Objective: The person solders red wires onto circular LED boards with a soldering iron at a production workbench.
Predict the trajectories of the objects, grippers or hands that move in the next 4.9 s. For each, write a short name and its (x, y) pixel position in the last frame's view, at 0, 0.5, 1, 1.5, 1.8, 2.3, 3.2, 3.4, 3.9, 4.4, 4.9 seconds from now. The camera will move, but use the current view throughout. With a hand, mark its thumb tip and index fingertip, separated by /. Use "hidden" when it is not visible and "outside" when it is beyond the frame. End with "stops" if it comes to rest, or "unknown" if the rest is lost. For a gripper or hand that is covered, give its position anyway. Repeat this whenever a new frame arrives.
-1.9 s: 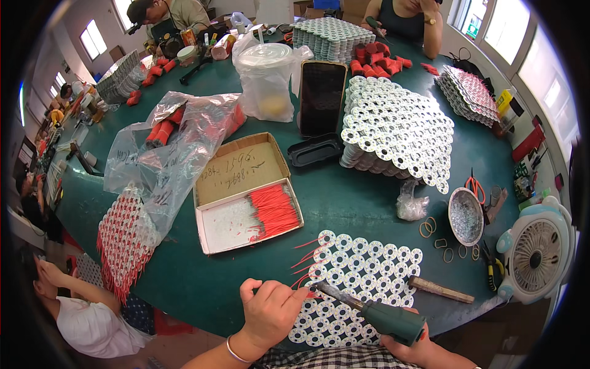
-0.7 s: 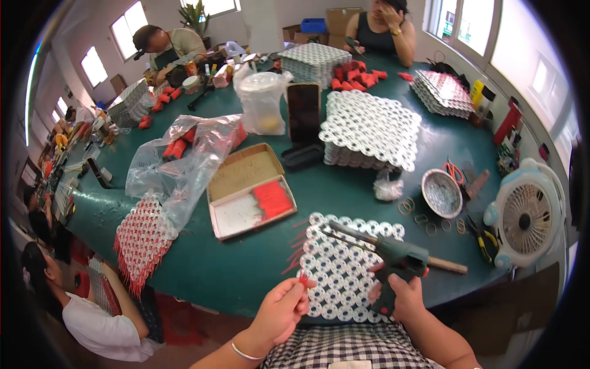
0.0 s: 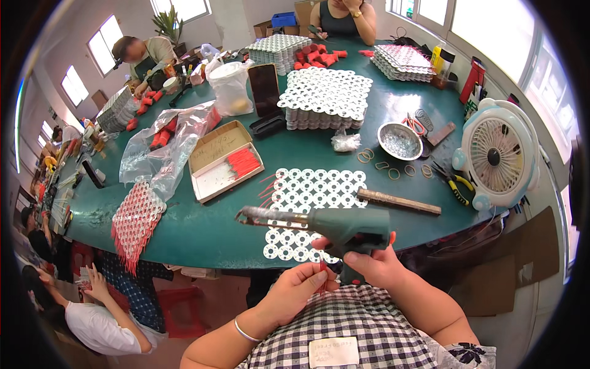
green soldering gun: (339, 227) (353, 235) (345, 233) (336, 246) (351, 246) (350, 243) (345, 244) (344, 247) (341, 236) (371, 219) (376, 224)
small bunch of red wires: (324, 274) (324, 274) (324, 274) (324, 273) (323, 275) (321, 272) (322, 269) (327, 271) (324, 263) (271, 252) (275, 226)
left hand: (323, 274)/(334, 276) (340, 270)/(348, 273) (338, 264)/(345, 267) (316, 275)/(329, 270) (321, 280)/(329, 278) (319, 276)/(321, 273) (318, 273)/(324, 270) (323, 274)/(331, 271) (323, 266)/(330, 266) (268, 254)/(273, 246) (264, 230)/(267, 227)
right hand: (346, 256)/(331, 229) (361, 266)/(349, 228) (353, 258)/(344, 229) (340, 271)/(327, 247) (352, 270)/(340, 246) (350, 266)/(340, 244) (348, 267)/(337, 245) (345, 269)/(337, 251) (341, 259)/(333, 244) (374, 237)/(362, 225) (376, 241)/(373, 224)

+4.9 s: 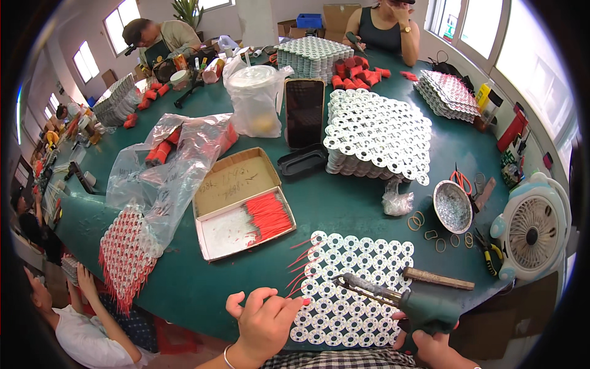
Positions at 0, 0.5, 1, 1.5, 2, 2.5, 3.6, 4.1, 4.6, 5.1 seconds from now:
green soldering gun: (419, 309) (388, 323) (383, 324) (396, 319) (383, 330) (380, 329) (382, 334) (396, 331) (381, 342) (389, 343)
small bunch of red wires: (306, 302) (312, 296) (311, 296) (309, 306) (306, 304) (304, 303) (307, 309) (304, 316) stops
right hand: (419, 330)/(414, 305) (387, 341)/(388, 325) (380, 341)/(385, 326) (398, 339)/(390, 321) (379, 348)/(386, 327) (377, 348)/(385, 325) (385, 345)/(386, 332) (392, 349)/(384, 334) (378, 357)/(374, 345) (377, 354)/(373, 347)

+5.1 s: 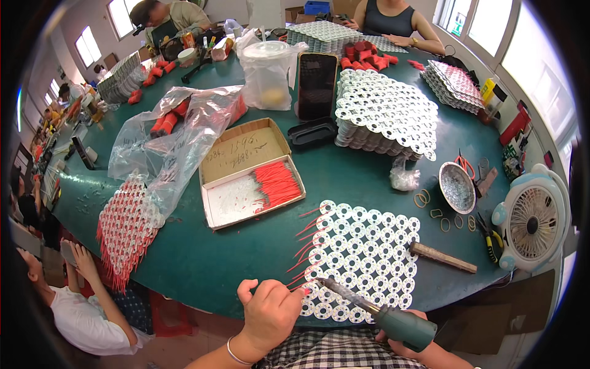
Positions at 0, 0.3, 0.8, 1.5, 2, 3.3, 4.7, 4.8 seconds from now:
green soldering gun: (395, 322) (403, 320) (389, 324) (414, 274) (394, 276) (413, 306) (378, 334) (391, 329)
small bunch of red wires: (305, 292) (310, 299) (311, 298) (312, 295) (346, 309) (300, 318) (300, 305) (299, 305)
left hand: (296, 300)/(301, 295) (300, 303)/(304, 300) (303, 306)/(306, 302) (302, 302)/(308, 294) (350, 307)/(357, 312) (293, 319)/(293, 313) (291, 313)/(297, 309) (289, 312)/(297, 309)
right hand: (382, 333)/(378, 326) (403, 333)/(400, 316) (385, 339)/(381, 331) (413, 293)/(408, 276) (394, 300)/(383, 290) (412, 329)/(397, 301) (379, 343)/(376, 336) (383, 347)/(378, 340)

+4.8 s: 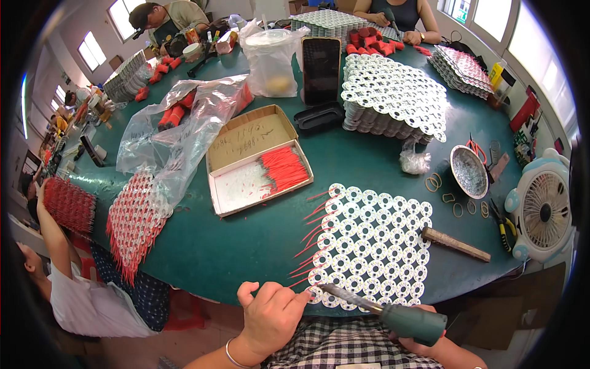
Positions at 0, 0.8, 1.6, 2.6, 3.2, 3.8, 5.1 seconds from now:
green soldering gun: (402, 319) (396, 323) (422, 305) (453, 275) (443, 221) (415, 235) (441, 227)
small bunch of red wires: (308, 293) (313, 300) (311, 297) (319, 257) (342, 200) (345, 201) (346, 205)
left hand: (298, 301)/(305, 297) (305, 308)/(307, 303) (302, 302)/(308, 297) (313, 262)/(316, 257) (333, 208)/(339, 204) (338, 208)/(343, 203) (339, 209)/(343, 202)
right hand: (394, 339)/(389, 331) (394, 339)/(391, 333) (418, 326)/(411, 304) (451, 300)/(445, 273) (441, 243)/(436, 225) (418, 258)/(417, 239) (440, 247)/(436, 224)

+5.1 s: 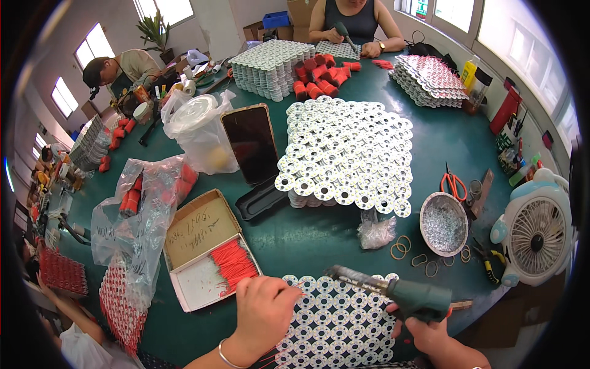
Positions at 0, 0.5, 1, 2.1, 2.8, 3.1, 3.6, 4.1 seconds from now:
green soldering gun: (409, 296) (387, 311) (382, 315) (380, 323) (399, 321) (392, 328) (382, 330) (396, 328)
small bunch of red wires: (301, 294) (309, 291) (309, 291) (303, 301) (301, 302) (308, 307) (307, 306) (302, 306)
left hand: (294, 297)/(297, 294) (297, 298)/(307, 294) (298, 296)/(304, 294) (295, 309)/(301, 305) (295, 308)/(298, 304) (301, 314)/(305, 310) (302, 312)/(306, 309) (293, 315)/(297, 311)
right hand: (407, 319)/(404, 293) (388, 332)/(386, 313) (385, 334)/(381, 319) (381, 344)/(381, 326) (401, 337)/(390, 326) (391, 347)/(392, 329) (382, 348)/(388, 327) (395, 342)/(385, 333)

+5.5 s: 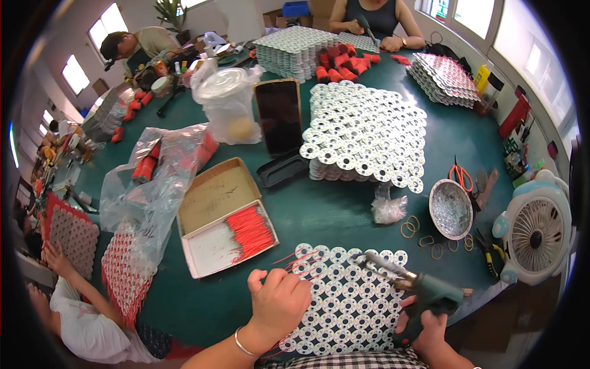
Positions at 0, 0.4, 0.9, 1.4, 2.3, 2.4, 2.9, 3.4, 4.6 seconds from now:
green soldering gun: (426, 291) (423, 279) (421, 279) (422, 275) (423, 276) (425, 275) (413, 303) (426, 305) (416, 322)
small bunch of red wires: hidden hidden hidden hidden (244, 268) (233, 265) (355, 324) (304, 331) (363, 347)
left hand: (305, 291)/(305, 289) (270, 239)/(268, 228) (256, 218)/(256, 215) (253, 210)/(256, 208) (247, 268)/(254, 264) (235, 264)/(240, 261) (352, 332)/(365, 331) (308, 329)/(317, 325) (364, 354)/(373, 348)
right hand: (424, 311)/(409, 301) (422, 302)/(414, 280) (414, 302)/(410, 278) (417, 297)/(412, 276) (418, 297)/(413, 276) (419, 294)/(413, 274) (376, 330)/(375, 320) (384, 330)/(403, 303) (393, 353)/(395, 321)

